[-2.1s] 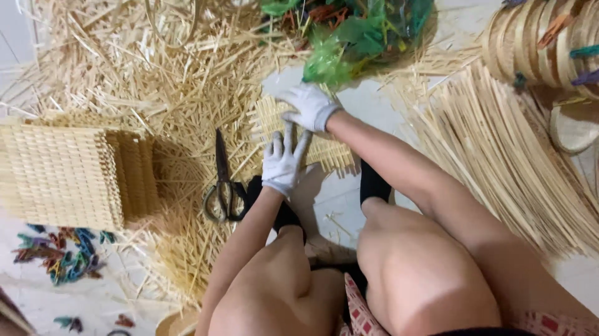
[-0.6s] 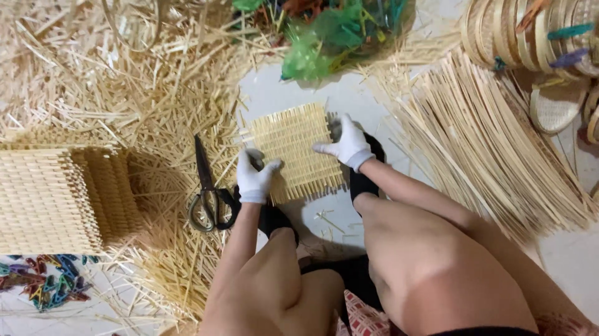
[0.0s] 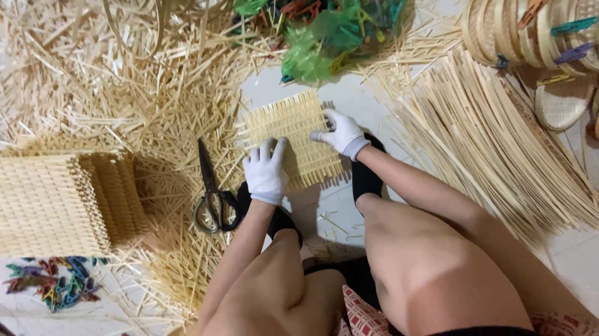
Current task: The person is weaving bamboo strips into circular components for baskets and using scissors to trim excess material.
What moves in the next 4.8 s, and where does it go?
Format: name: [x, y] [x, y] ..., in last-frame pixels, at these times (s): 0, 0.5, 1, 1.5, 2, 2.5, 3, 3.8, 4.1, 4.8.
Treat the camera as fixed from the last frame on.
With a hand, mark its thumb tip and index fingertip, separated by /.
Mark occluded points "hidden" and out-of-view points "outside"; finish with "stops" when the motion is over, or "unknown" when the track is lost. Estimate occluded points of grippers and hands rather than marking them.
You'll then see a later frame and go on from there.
woven bamboo mat: [294, 142] [288, 146] [286, 147] [284, 148] [285, 148] [287, 147] [287, 150] [300, 177] stops
thin bamboo ring: [134, 23] [134, 23] [134, 23] [134, 23] [134, 23] [134, 23] outside [282, 155] [293, 159] [296, 151]
left hand: [277, 162]/[283, 139] [274, 158]/[232, 136] [275, 163]/[248, 143] [276, 162]/[239, 141] [276, 159]/[250, 145] [275, 158]/[256, 140] [176, 52]/[136, 14] [256, 176]/[234, 148] [260, 160]/[249, 144] [264, 149]/[260, 141]
right hand: [311, 138]/[319, 120] [309, 138]/[322, 116] [308, 141]/[320, 120] [310, 141]/[288, 132] [301, 178]/[286, 151] [301, 178]/[287, 151] [301, 177]/[287, 149] [325, 131]/[316, 120] [322, 136]/[324, 124] [323, 127]/[321, 116]

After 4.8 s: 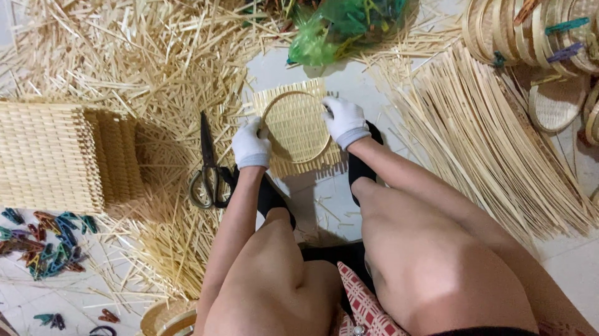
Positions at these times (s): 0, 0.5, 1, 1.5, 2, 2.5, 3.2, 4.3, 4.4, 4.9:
woven bamboo mat: [297, 128] [297, 128] [297, 128] [297, 128] [297, 128] [299, 139] [300, 148] [301, 156] [301, 156] [309, 132]
thin bamboo ring: [296, 127] [298, 126] [297, 129] [299, 140] [303, 146] [302, 144] [302, 149] [303, 156] [302, 154] [311, 134]
left hand: [265, 129]/[262, 121] [268, 130]/[259, 118] [264, 126]/[260, 113] [270, 145]/[263, 127] [272, 153]/[269, 134] [280, 121]/[281, 114] [276, 123]/[279, 119] [312, 180]/[317, 186] [311, 181]/[313, 188] [283, 131]/[282, 132]
right hand: [324, 112]/[323, 101] [325, 112]/[322, 98] [323, 112]/[324, 100] [329, 128]/[327, 117] [329, 128]/[326, 117] [308, 112]/[306, 109] [288, 111]/[291, 114] [250, 149]/[269, 146] [254, 146]/[266, 144] [326, 97]/[329, 107]

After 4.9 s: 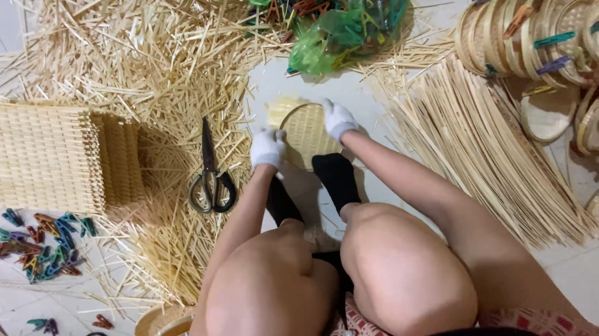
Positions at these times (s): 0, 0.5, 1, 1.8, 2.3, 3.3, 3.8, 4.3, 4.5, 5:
woven bamboo mat: [307, 133] [308, 146] [308, 159] [305, 155] [303, 152] [312, 156] [292, 149] [296, 158] [302, 163] [290, 156]
thin bamboo ring: [310, 136] [308, 151] [308, 158] [307, 154] [304, 152] [312, 156] [292, 150] [296, 159] [302, 165] [296, 155]
wooden disc mold with block handle: hidden hidden hidden hidden hidden hidden [287, 137] [287, 143] [286, 150] [294, 145]
left hand: [282, 133]/[281, 134] [293, 129]/[291, 121] [290, 128]/[291, 122] [280, 135]/[280, 135] [267, 138]/[256, 127] [299, 175]/[299, 170] [279, 161]/[278, 145] [296, 161]/[286, 152] [299, 168]/[295, 168] [209, 222]/[176, 199]
right hand: [324, 101]/[328, 111] [312, 126]/[306, 118] [296, 128]/[304, 120] [295, 116]/[299, 118] [309, 114]/[308, 105] [336, 158]/[334, 140] [303, 151]/[298, 135] [302, 159]/[294, 138] [299, 171]/[294, 140] [314, 156]/[314, 138]

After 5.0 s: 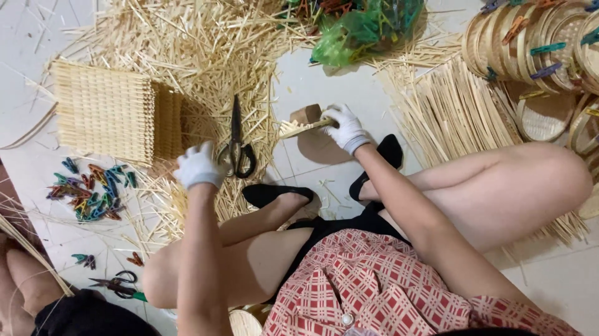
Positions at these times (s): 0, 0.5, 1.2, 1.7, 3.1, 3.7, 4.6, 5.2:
woven bamboo mat: [301, 128] [299, 143] [309, 126] [312, 132] [267, 51] [297, 107] [297, 104] [299, 93]
thin bamboo ring: [307, 128] [299, 143] [309, 126] [312, 134] hidden hidden hidden hidden
large black scissors: [237, 142] [237, 142] [237, 142] [237, 142] [237, 142] [237, 142] [236, 144] [142, 177]
wooden disc mold with block handle: [306, 119] [307, 118] [308, 117] [308, 121] [291, 61] [315, 114] [315, 111] [300, 111]
left hand: [229, 172]/[204, 149] [271, 130]/[272, 123] [297, 132]/[296, 124] [307, 136]/[307, 131] [241, 205]/[238, 165] [233, 215]/[228, 171] [240, 166]/[222, 156] [154, 197]/[138, 189]
right hand: [322, 130]/[324, 114] [317, 124]/[317, 125] [316, 131]/[320, 122] [320, 132]/[312, 124] [275, 85]/[294, 41] [299, 114]/[312, 83] [338, 150]/[331, 137] [319, 127]/[314, 120]

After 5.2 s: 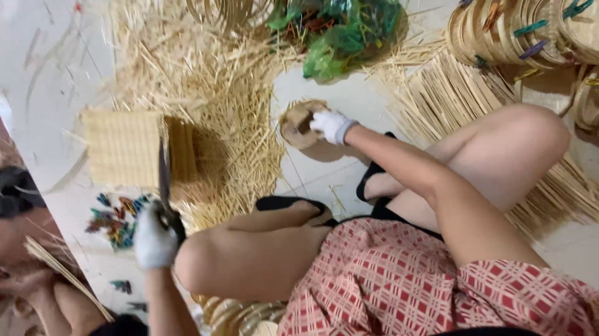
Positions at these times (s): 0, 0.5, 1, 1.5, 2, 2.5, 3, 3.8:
woven bamboo mat: [299, 108] [325, 137] [324, 128] [320, 87] [300, 44] [295, 51] [288, 43] [307, 56]
thin bamboo ring: hidden [328, 137] [333, 127] [321, 98] [307, 48] [299, 53] [292, 44] [311, 56]
large black scissors: [167, 201] [294, 160] [310, 160] [293, 152] [289, 136] [296, 122] [292, 113] [298, 126]
wooden disc mold with block handle: [302, 124] [323, 126] [322, 118] [306, 102] [284, 60] [279, 61] [275, 47] [294, 57]
left hand: [178, 218]/[164, 212] [294, 170]/[283, 170] [310, 169]/[303, 169] [294, 168]/[291, 171] [290, 148]/[284, 140] [295, 137]/[290, 135] [295, 128]/[292, 131] [298, 141]/[292, 141]
right hand: [322, 136]/[316, 131] [344, 132]/[334, 122] [343, 123]/[335, 114] [325, 94]/[328, 48] outside/[301, 10] [285, 3]/[284, 20] [285, 4]/[287, 21] outside/[303, 17]

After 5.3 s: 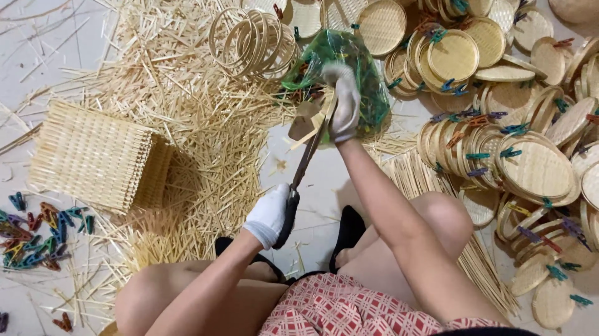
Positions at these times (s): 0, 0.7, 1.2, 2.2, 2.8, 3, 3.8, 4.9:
woven bamboo mat: [321, 119] [328, 122] [325, 115] [327, 129] [330, 126] [332, 129] [328, 130] hidden
thin bamboo ring: [326, 124] [331, 127] [329, 120] [329, 129] [332, 127] [334, 129] [329, 131] [274, 178]
wooden disc mold with block handle: [307, 124] [312, 129] [307, 123] [313, 120] [314, 120] [317, 118] [313, 119] [275, 179]
left hand: [295, 199]/[286, 200] [294, 206]/[288, 203] [294, 201]/[286, 202] [300, 212]/[291, 208] [301, 207]/[291, 205] [300, 208]/[287, 203] [299, 209]/[288, 206] [235, 189]/[243, 176]
right hand: [340, 75]/[328, 79] [341, 85]/[335, 98] [342, 81]/[330, 86] [342, 85]/[335, 107] [351, 87]/[337, 89] [357, 84]/[344, 86] [344, 98]/[332, 95] [356, 129]/[335, 121]

